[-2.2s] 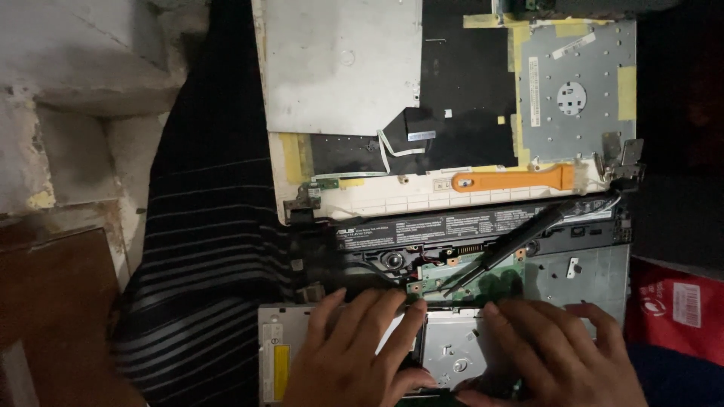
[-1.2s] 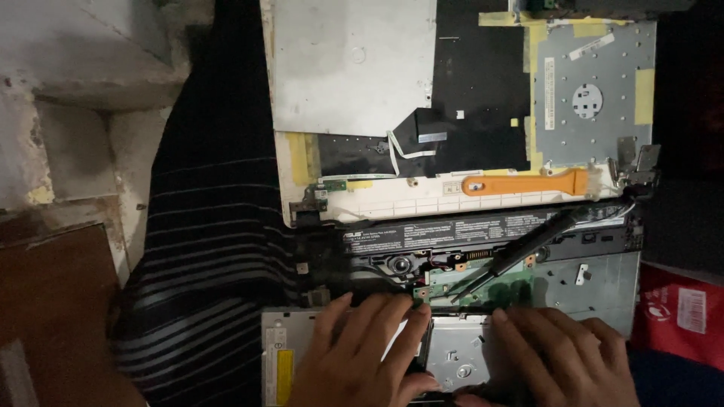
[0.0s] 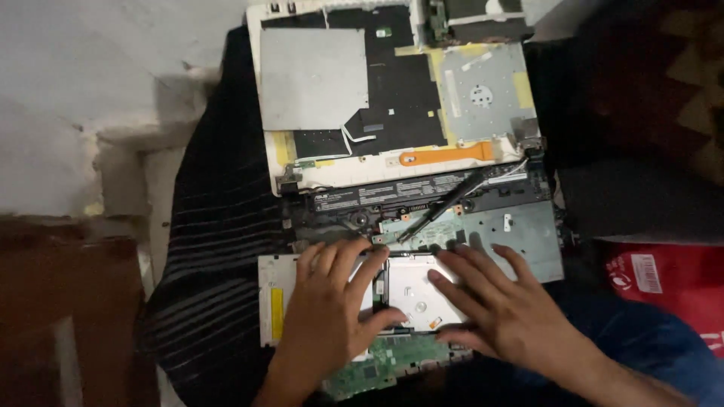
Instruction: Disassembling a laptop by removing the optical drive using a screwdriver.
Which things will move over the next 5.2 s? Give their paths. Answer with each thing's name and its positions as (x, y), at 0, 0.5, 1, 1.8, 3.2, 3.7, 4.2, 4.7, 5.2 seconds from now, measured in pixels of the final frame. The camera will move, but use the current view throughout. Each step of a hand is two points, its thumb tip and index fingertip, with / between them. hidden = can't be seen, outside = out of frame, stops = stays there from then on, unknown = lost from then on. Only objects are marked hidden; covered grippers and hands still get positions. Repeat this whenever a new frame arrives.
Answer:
silver optical drive with sliding tray: (379, 295) (386, 308) (387, 305) (381, 301) (380, 308) (383, 309) (379, 313) (387, 321) (387, 325)
left hand: (406, 314)/(384, 251) (414, 317)/(400, 270) (426, 337)/(400, 268) (421, 335)/(394, 264) (384, 293)/(353, 259) (381, 286)/(356, 254) (356, 358)/(326, 273) (360, 360)/(337, 285) (360, 365)/(339, 300)
right hand: (436, 339)/(429, 273) (427, 339)/(436, 281) (427, 344)/(436, 282) (423, 343)/(427, 278) (422, 341)/(424, 277) (424, 343)/(425, 278) (427, 354)/(427, 283) (439, 365)/(441, 296) (439, 367)/(443, 303)

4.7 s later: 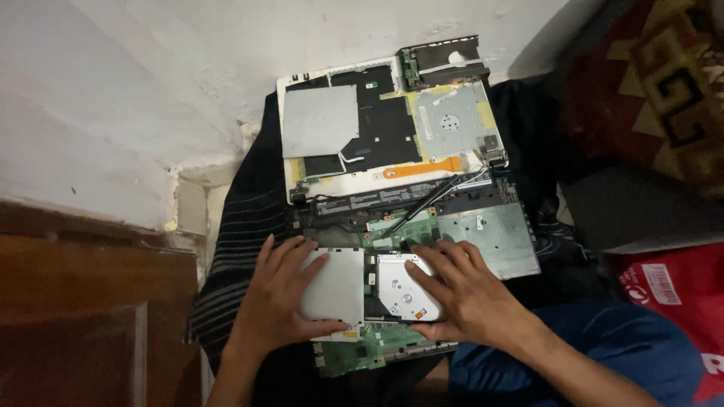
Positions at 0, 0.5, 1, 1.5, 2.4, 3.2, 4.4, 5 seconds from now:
silver optical drive with sliding tray: (366, 289) (366, 292) (366, 305) (368, 299) (385, 307) (391, 306) stops
left hand: (348, 327)/(326, 258) (347, 329)/(326, 268) (350, 299)/(331, 270) (303, 294)/(278, 267) (295, 294)/(295, 275) (310, 288)/(311, 265) (299, 280)/(306, 261) (310, 281)/(311, 257)
right hand: (409, 327)/(409, 268) (410, 330)/(410, 274) (405, 341)/(403, 280) (409, 338)/(409, 278) (418, 350)/(423, 291) (422, 349)/(424, 288) stops

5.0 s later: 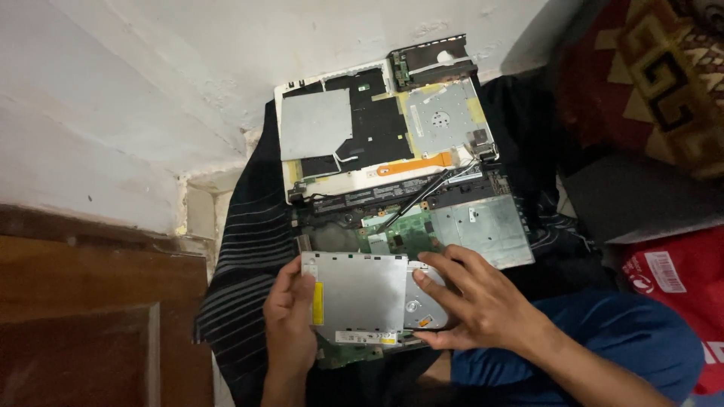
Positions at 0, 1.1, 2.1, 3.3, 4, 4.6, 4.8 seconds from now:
silver optical drive with sliding tray: (387, 296) (382, 293) (403, 296) (412, 294) (414, 299) (411, 307) (409, 316)
left hand: (308, 276)/(310, 255) (284, 277)/(283, 252) (321, 279)/(315, 254) (320, 300)/(308, 271) (320, 310)/(308, 280) (315, 312)/(308, 280) (322, 311)/(324, 292)
right hand: (415, 337)/(416, 275) (436, 333)/(430, 267) (432, 339)/(433, 271) (468, 276)/(466, 271) (470, 277)/(468, 267) (468, 290)/(470, 287) (467, 313)/(473, 295)

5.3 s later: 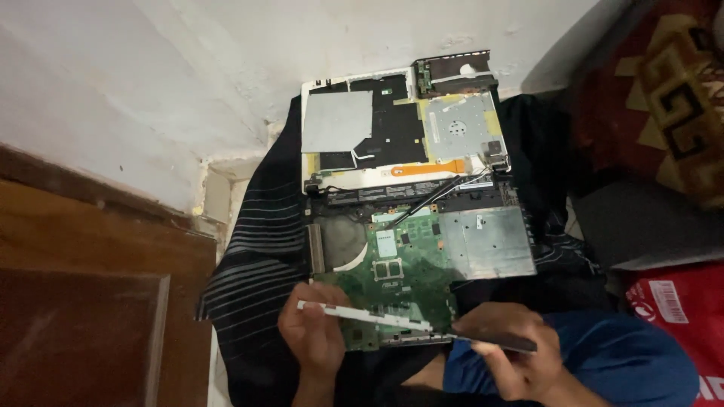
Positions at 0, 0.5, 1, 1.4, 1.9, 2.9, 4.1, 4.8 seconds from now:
silver optical drive with sliding tray: (415, 326) (416, 323) (418, 312) (410, 292) (396, 284) (412, 283) (415, 274) (392, 281)
left hand: (311, 304)/(325, 315) (303, 295)/(317, 309) (350, 290)/(343, 250) (337, 284)/(423, 225) (298, 289)/(395, 195) (341, 291)/(427, 208) (347, 273)/(440, 232) (297, 283)/(377, 192)
right hand: (475, 340)/(472, 328) (476, 335)/(475, 322) (486, 371)/(472, 337) (454, 345)/(446, 325) (444, 354)/(456, 360) (460, 346)/(458, 341) (461, 335)/(454, 320) (445, 355)/(454, 360)

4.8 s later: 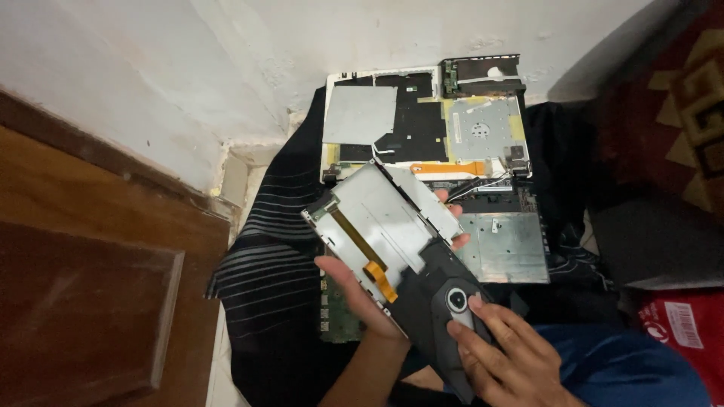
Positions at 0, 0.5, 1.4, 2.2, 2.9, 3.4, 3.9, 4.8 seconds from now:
silver optical drive with sliding tray: (412, 271) (411, 277) (425, 285) (422, 290) (411, 288) (416, 292) stops
left hand: (319, 263)/(404, 183) (323, 283)/(409, 190) (380, 317)/(474, 292) (363, 297)/(362, 188) (356, 271)/(357, 199) (363, 274)/(367, 206) (359, 275)/(366, 205) (348, 270)/(372, 200)
right hand: (458, 349)/(467, 355) (466, 357)/(454, 339) (474, 344)/(469, 328) (474, 342)/(468, 327) (467, 346)/(460, 329) (484, 349)/(461, 329) (474, 368)/(454, 326) (463, 352)/(456, 333)

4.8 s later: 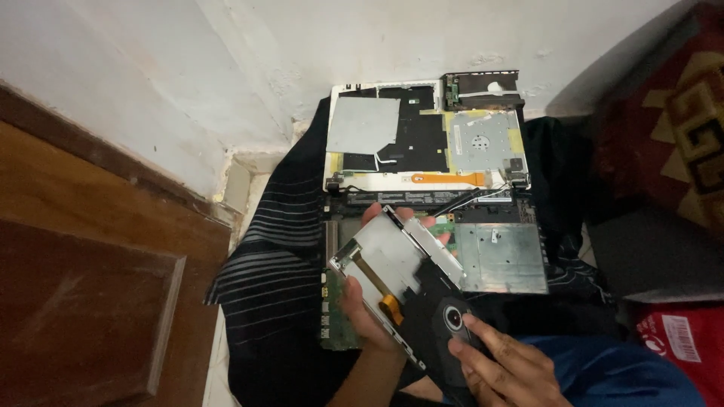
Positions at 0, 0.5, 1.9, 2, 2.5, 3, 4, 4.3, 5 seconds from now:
silver optical drive with sliding tray: (419, 297) (418, 295) (428, 291) (423, 292) (419, 294) (486, 243) (464, 257) (463, 259) (461, 270)
left hand: (353, 276)/(377, 209) (344, 273)/(379, 207) (343, 256)/(400, 192) (335, 259)/(391, 196) (337, 274)/(377, 206) (425, 261)/(409, 233) (429, 270)/(417, 252) (407, 271)/(413, 262) (398, 254)/(384, 228)
right hand: (464, 361)/(456, 341) (463, 357)/(457, 340) (459, 369)/(452, 361) (455, 368)/(449, 358) (463, 365)/(460, 359) (533, 265)/(541, 257) (520, 267)/(523, 249) (519, 269)/(522, 252) (514, 271)/(518, 253)

